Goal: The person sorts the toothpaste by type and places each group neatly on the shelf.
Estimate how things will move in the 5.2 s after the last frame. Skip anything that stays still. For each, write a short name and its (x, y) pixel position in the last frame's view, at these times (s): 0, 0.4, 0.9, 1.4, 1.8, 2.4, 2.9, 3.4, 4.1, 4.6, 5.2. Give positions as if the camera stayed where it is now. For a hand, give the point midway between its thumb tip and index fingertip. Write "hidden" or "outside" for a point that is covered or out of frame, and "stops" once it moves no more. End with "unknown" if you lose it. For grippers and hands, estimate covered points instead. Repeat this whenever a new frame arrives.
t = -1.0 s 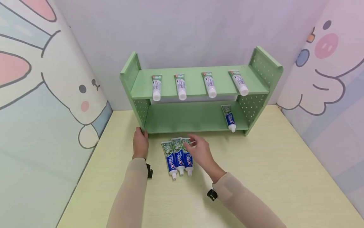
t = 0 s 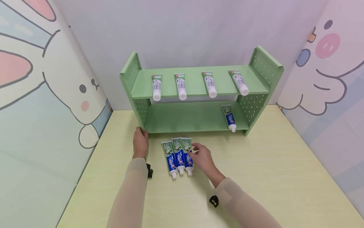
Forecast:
right hand: (190, 150) (191, 153) (191, 157) (190, 159) (189, 162) (189, 161) (189, 161) (190, 161) (192, 160) stops

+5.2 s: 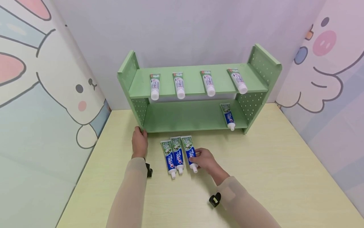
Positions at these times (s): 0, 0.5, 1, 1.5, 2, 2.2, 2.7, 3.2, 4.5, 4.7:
green and blue Crest toothpaste tube: (191, 153) (191, 152) (192, 150) (194, 148) (197, 143) (199, 141) (202, 137) (205, 133) (212, 124) (213, 123)
right hand: (192, 158) (193, 156) (194, 154) (196, 151) (200, 147) (201, 145) (205, 140) (208, 136) (216, 126) (216, 124)

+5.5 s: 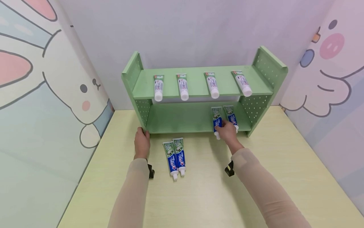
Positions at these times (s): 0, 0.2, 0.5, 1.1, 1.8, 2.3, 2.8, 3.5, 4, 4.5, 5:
right hand: (221, 123) (221, 123) (221, 122) (222, 119) (222, 118) (222, 119) (223, 117) (222, 118) (215, 121) (209, 125) (204, 130)

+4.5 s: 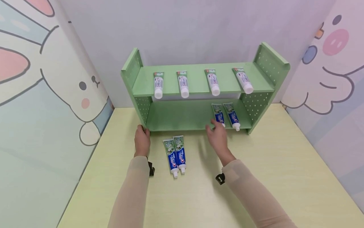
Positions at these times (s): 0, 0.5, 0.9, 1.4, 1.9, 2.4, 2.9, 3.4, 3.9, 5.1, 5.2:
right hand: (209, 123) (205, 128) (202, 130) (197, 135) (194, 138) (190, 142) (186, 148) (184, 151) (182, 155) (180, 159) (180, 159)

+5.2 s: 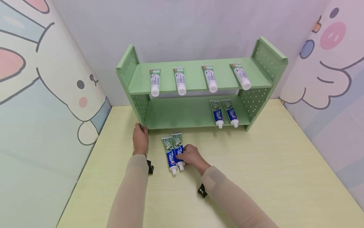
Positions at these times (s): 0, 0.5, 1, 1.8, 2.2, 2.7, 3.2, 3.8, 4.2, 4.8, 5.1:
green and blue Crest toothpaste tube: (179, 151) (180, 151) (181, 151) (185, 145) (185, 146) (185, 147) (187, 141) (193, 132) (197, 128) (201, 122) (202, 120)
right hand: (179, 156) (180, 155) (181, 155) (185, 148) (186, 149) (186, 151) (188, 144) (194, 135) (198, 130) (203, 123) (204, 122)

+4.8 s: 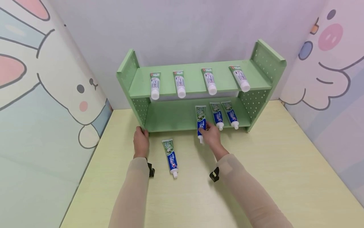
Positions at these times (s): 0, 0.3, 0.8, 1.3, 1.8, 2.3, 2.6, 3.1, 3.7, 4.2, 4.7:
green and blue Crest toothpaste tube: (201, 124) (202, 123) (203, 119) stops
right hand: (203, 125) (204, 124) (205, 119) (205, 118) (206, 117) (207, 116) (207, 115) (207, 117) (210, 115) (207, 115) (202, 118)

